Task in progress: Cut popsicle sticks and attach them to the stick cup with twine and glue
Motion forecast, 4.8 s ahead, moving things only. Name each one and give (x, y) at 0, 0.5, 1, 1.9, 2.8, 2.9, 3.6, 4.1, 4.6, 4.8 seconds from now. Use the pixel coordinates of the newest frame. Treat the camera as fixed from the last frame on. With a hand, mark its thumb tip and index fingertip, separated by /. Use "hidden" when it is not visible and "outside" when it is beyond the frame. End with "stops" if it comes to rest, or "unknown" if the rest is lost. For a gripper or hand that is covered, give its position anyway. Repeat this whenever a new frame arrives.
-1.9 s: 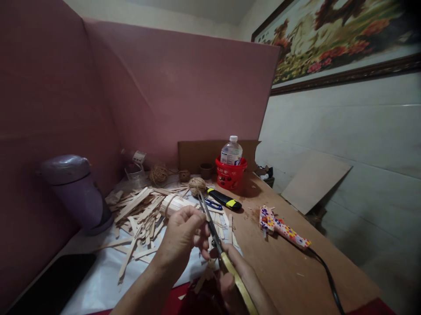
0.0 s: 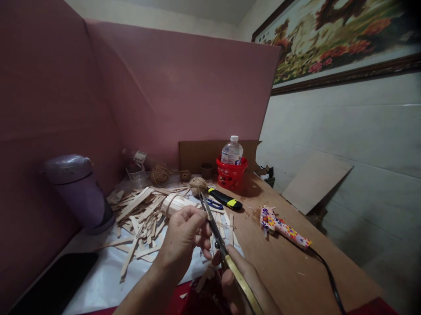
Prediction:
gold-handled scissors: (227, 257) hidden hidden (220, 237) (224, 238) stops
small cut popsicle stick piece: (207, 215) (208, 215) (204, 213) hidden (203, 210) (204, 211) (236, 215) (224, 217) (183, 254) hidden
left hand: (210, 210)/(204, 220) (211, 211)/(205, 220) (209, 210)/(203, 220) (181, 198)/(178, 204) (207, 208)/(204, 219) (207, 208)/(205, 220) (195, 200)/(192, 208) (172, 189)/(170, 197) (161, 191)/(159, 191) (168, 195)/(166, 197)

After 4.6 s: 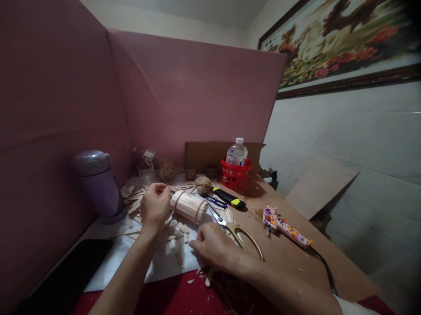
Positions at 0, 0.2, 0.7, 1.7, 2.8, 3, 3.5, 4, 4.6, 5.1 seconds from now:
floral hot glue gun: (284, 226) (284, 226) (281, 224) (292, 211) (250, 222) (251, 221) (252, 223) (252, 228) (253, 230) (285, 200)
popsicle stick cup with twine bands: (189, 207) (190, 207) (201, 211) (216, 224) (217, 242) stops
left hand: (171, 187)/(169, 187) (177, 190)/(175, 192) (192, 200)/(184, 204) (204, 209)/(195, 210) (213, 221)/(205, 217) stops
right hand: (195, 241)/(198, 249) (214, 226)/(218, 238) (281, 232)/(281, 222) (296, 216)/(291, 237) (252, 229)/(254, 250) (252, 229)/(252, 250) (253, 231)/(253, 255) (251, 234)/(265, 263) (254, 236)/(269, 264) (291, 211)/(283, 239)

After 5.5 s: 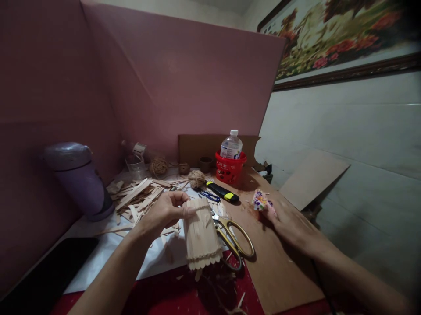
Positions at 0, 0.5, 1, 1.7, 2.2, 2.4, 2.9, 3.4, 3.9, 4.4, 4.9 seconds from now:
popsicle stick cup with twine bands: (201, 233) (205, 231) (212, 210) (225, 204) (225, 206) (223, 207) (221, 209) (217, 217) stops
small cut popsicle stick piece: hidden hidden hidden hidden (193, 210) (193, 207) (200, 202) (209, 208) (213, 208) stops
left hand: (196, 211)/(189, 209) (196, 208)/(189, 207) (186, 191)/(185, 185) (178, 239)/(184, 240) (195, 213)/(191, 209) (196, 211)/(193, 206) (200, 201)/(200, 199) (207, 211)/(208, 210) (206, 212)/(214, 210) (210, 212)/(213, 209) (211, 212)/(213, 209)
right hand: (266, 203)/(262, 196) (235, 220)/(221, 217) (214, 222)/(204, 198) (228, 211)/(218, 195) (228, 212)/(218, 197) (226, 214)/(216, 198) (225, 219)/(214, 197) (220, 231)/(212, 200) (217, 232)/(210, 202) (217, 231)/(209, 200) (215, 228)/(209, 201)

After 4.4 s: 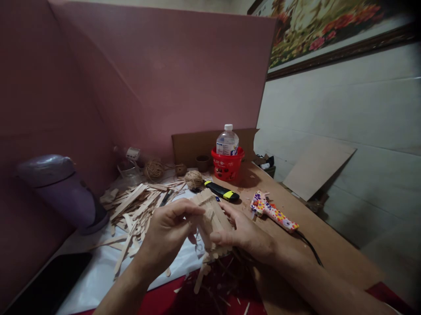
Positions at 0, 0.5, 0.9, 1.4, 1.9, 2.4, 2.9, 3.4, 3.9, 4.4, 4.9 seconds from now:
left hand: (203, 219)/(207, 216) (204, 219)/(207, 215) (203, 216)/(208, 217) (197, 210)/(199, 208) (207, 213)/(200, 197) (208, 212)/(202, 200) (206, 212)/(201, 200) (208, 212)/(201, 201) (211, 210)/(202, 202) (211, 210)/(201, 200) (210, 210)/(203, 196)

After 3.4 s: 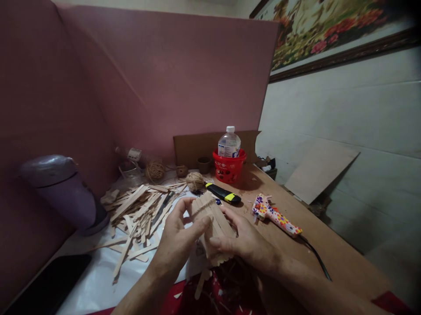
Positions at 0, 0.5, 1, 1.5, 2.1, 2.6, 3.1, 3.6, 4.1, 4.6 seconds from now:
popsicle stick cup with twine bands: (212, 227) (213, 228) (212, 227) (213, 228) (212, 224) (198, 215) (198, 215) (205, 220) (206, 229) (206, 234)
left hand: (211, 215)/(204, 204) (213, 213)/(204, 205) (213, 213)/(203, 202) (212, 213)/(205, 199) (204, 208)/(188, 187) (205, 208)/(197, 191) (204, 207)/(196, 192) (209, 214)/(206, 195) (215, 219)/(202, 191) (219, 226)/(215, 199)
right hand: (211, 244)/(207, 207) (212, 242)/(209, 207) (213, 240)/(207, 207) (215, 241)/(208, 207) (215, 236)/(206, 203) (221, 215)/(228, 231) (259, 192)/(262, 221) (231, 202)/(228, 195) (225, 211)/(221, 196) (229, 225)/(215, 229)

